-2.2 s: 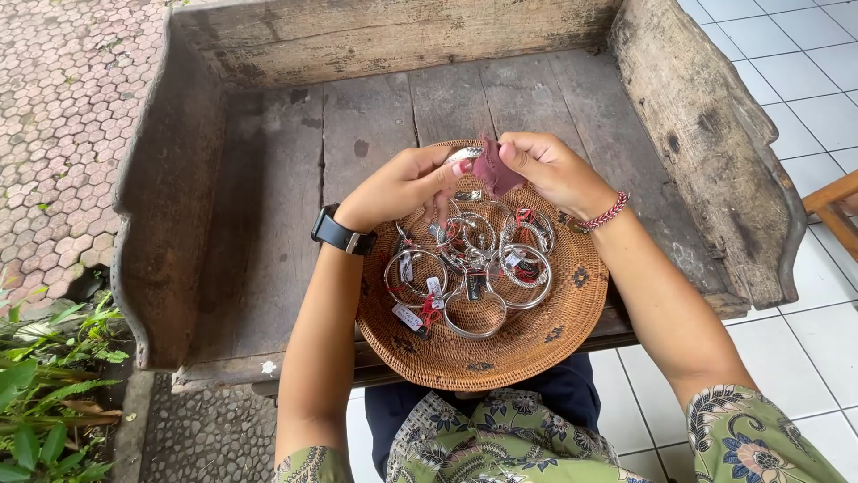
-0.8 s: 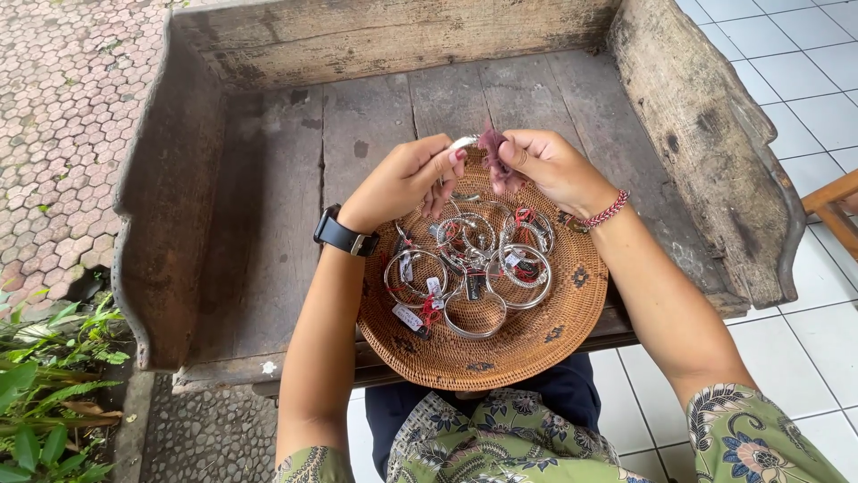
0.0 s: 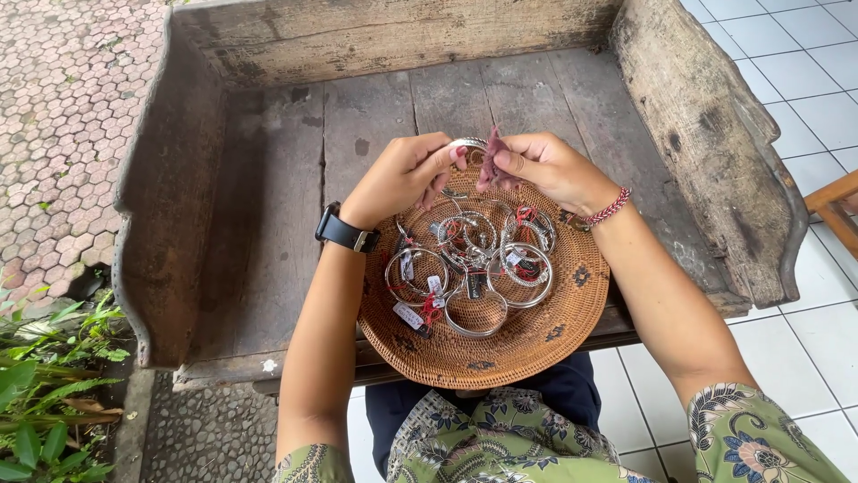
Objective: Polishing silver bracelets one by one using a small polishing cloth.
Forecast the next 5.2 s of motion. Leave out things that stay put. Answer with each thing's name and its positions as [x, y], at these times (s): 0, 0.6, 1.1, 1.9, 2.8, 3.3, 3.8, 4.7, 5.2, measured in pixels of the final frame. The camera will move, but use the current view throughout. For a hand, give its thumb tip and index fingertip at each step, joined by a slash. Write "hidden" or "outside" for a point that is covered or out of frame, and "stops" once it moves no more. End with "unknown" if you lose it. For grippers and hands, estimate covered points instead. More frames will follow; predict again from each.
maroon polishing cloth: [492, 158] [484, 171] [479, 178] [510, 131] [499, 153] [495, 166] [493, 167] [513, 141] [486, 191]
patterned silver bangle: [466, 150] [460, 165] [457, 176] [454, 167] [475, 184] [465, 196] stops
silver bangle with looped ends: hidden hidden hidden [432, 225] [432, 225] [432, 225] [428, 229] [442, 216] [444, 212]
left hand: [456, 149]/[460, 169] [458, 167]/[458, 183] [461, 181]/[457, 192] [450, 176]/[449, 168] [436, 178]/[441, 171] [429, 206]/[430, 199] [414, 226]/[421, 222] [440, 195]/[452, 200] [457, 187]/[464, 189]
right hand: [489, 154]/[480, 174] [477, 165]/[471, 183] [472, 175]/[476, 196] [511, 120]/[498, 127] [501, 160]/[491, 156] [492, 174]/[484, 174] [489, 175]/[483, 176] [506, 118]/[495, 135] [470, 204]/[473, 214]

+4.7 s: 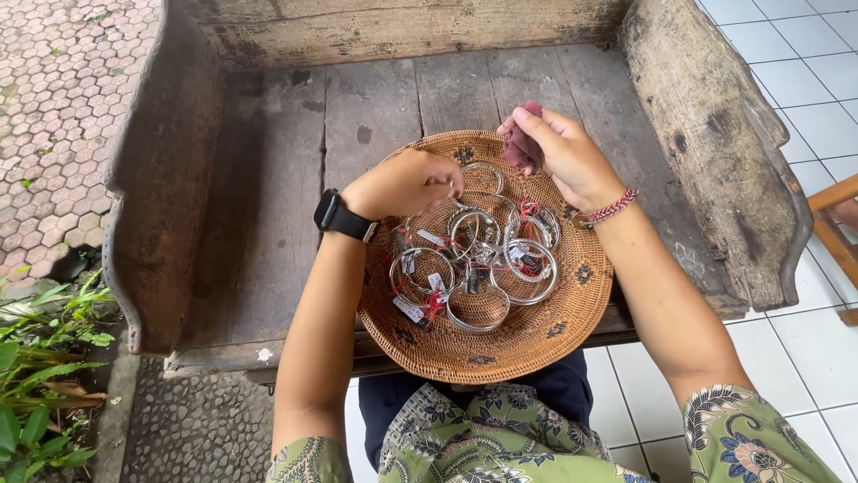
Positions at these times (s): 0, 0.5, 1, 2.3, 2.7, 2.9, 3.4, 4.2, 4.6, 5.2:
maroon polishing cloth: [524, 136] [494, 185] [500, 181] [497, 194] [523, 167] [524, 143] [508, 152] [486, 144] [489, 174] [509, 169]
silver bangle with looped ends: [449, 209] [453, 205] [455, 199] [462, 193] [472, 181] [474, 174] [473, 193] [477, 196] [478, 184] [485, 172]
left hand: [446, 188]/[457, 194] [465, 181]/[471, 183] [466, 163]/[459, 180] [457, 160]/[456, 190] [461, 140]/[461, 172] [459, 133]/[460, 165] [477, 175]/[480, 192] [482, 181]/[485, 195] [476, 162]/[477, 180] [465, 165]/[465, 192]
right hand: [519, 112]/[505, 129] [478, 199]/[480, 208] [486, 186]/[479, 199] [478, 211]/[478, 213] [507, 153]/[490, 162] [535, 117]/[513, 124] [517, 131]/[494, 131] [500, 143]/[495, 141] [497, 151]/[485, 155] [519, 151]/[511, 161]

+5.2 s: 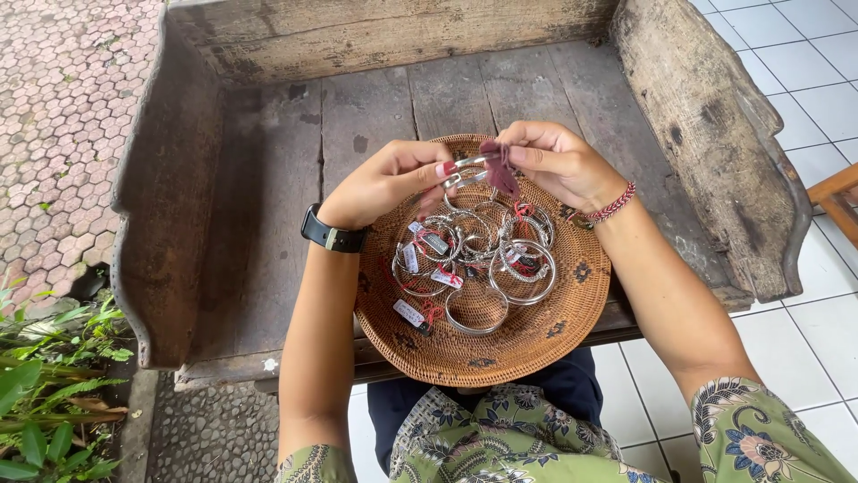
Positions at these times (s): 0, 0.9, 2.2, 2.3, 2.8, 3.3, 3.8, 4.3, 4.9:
maroon polishing cloth: [499, 168] [505, 203] [492, 201] [493, 204] [499, 201] [495, 206] [490, 208] [510, 198] [513, 200]
silver bangle with looped ends: [468, 172] [471, 199] [470, 197] [470, 198] [472, 199] stops
left hand: [452, 166]/[453, 193] [458, 193]/[472, 215] [465, 188]/[462, 218] [465, 191]/[463, 221] [461, 192]/[460, 224] [469, 199]/[468, 227] [468, 201]/[467, 229] [463, 203]/[469, 225] [461, 206]/[473, 222]
right hand: [508, 149]/[500, 160] [503, 182]/[504, 191] [491, 184]/[487, 192] [488, 189]/[484, 196] [499, 184]/[499, 192] [487, 198]/[486, 203] [481, 198]/[477, 204] [507, 179]/[508, 188] [509, 181]/[512, 189]

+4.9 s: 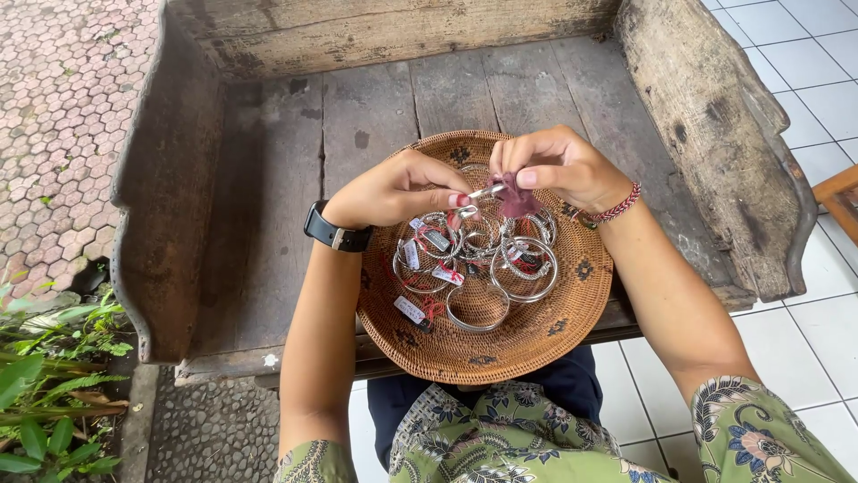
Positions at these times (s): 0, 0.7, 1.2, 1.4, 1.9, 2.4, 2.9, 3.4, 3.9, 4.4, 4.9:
maroon polishing cloth: [516, 196] [516, 195] [519, 195] [499, 206] [505, 210] [508, 209] [515, 203] [519, 200] [520, 199] [521, 203] [493, 207]
right hand: [512, 177]/[516, 186] [515, 176]/[512, 187] [519, 175]/[515, 183] [497, 192]/[492, 203] [501, 196]/[495, 203] [504, 190]/[496, 199] [511, 185]/[510, 194] [518, 183]/[512, 191] [518, 180]/[513, 189] [517, 183]/[513, 191] [491, 193]/[489, 198]

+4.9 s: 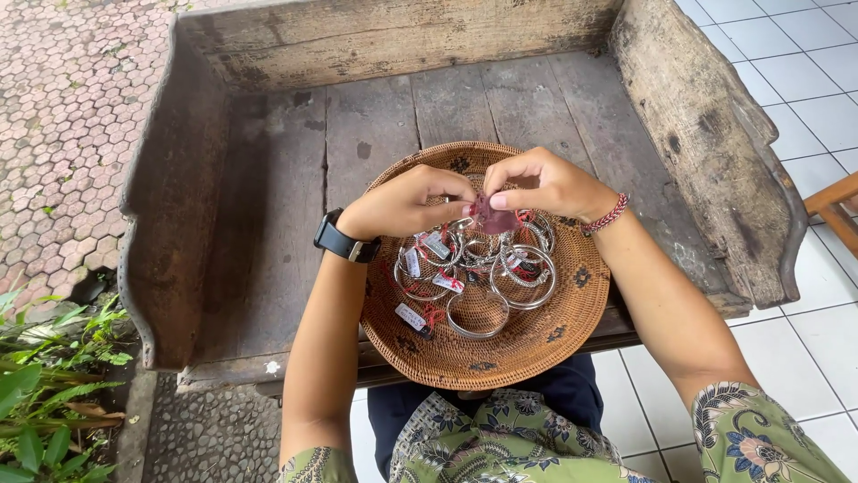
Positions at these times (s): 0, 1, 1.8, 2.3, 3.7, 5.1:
maroon polishing cloth: [493, 216] [489, 215] [494, 185] [489, 190] [480, 176] [495, 214]
silver bangle with looped ends: [473, 213] [470, 216] [470, 181] [464, 184] [466, 188] [477, 206]
left hand: [473, 208]/[481, 220] [467, 210]/[475, 229] [462, 161]/[467, 183] [468, 173]/[469, 187] [466, 160]/[466, 180] [477, 200]/[477, 218]
right hand: [492, 202]/[489, 207] [479, 206]/[473, 212] [500, 164]/[494, 177] [493, 173]/[485, 184] [483, 169]/[481, 168] [495, 199]/[492, 206]

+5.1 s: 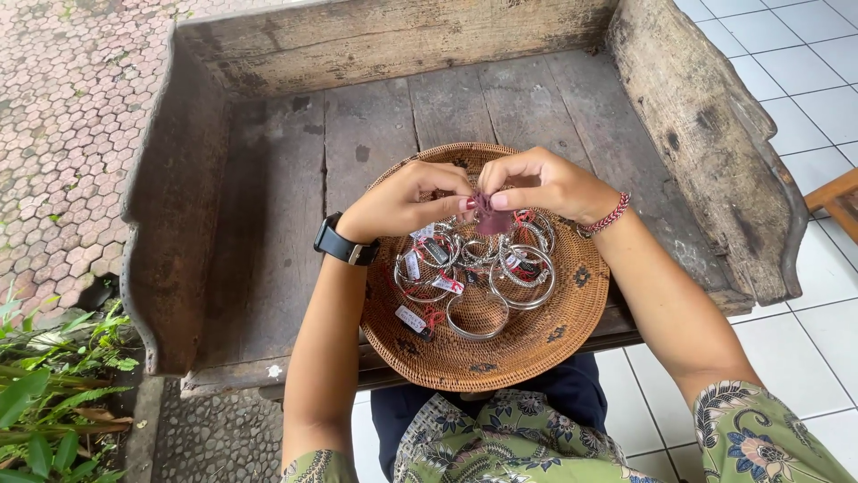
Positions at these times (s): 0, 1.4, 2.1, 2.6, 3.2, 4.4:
maroon polishing cloth: [492, 215] [524, 188] [492, 213] [491, 213] [485, 213] [514, 188]
silver bangle with looped ends: [473, 208] [484, 183] [474, 206] [472, 208] [469, 210] [479, 190]
left hand: [472, 201]/[473, 219] [457, 190]/[463, 217] [468, 206]/[461, 231] [464, 205]/[460, 234] [470, 208]/[465, 233] [459, 197]/[462, 220]
right hand: [491, 200]/[488, 207] [534, 167]/[531, 176] [490, 200]/[488, 204] [489, 200]/[491, 207] [486, 203]/[483, 206] [522, 170]/[520, 179]

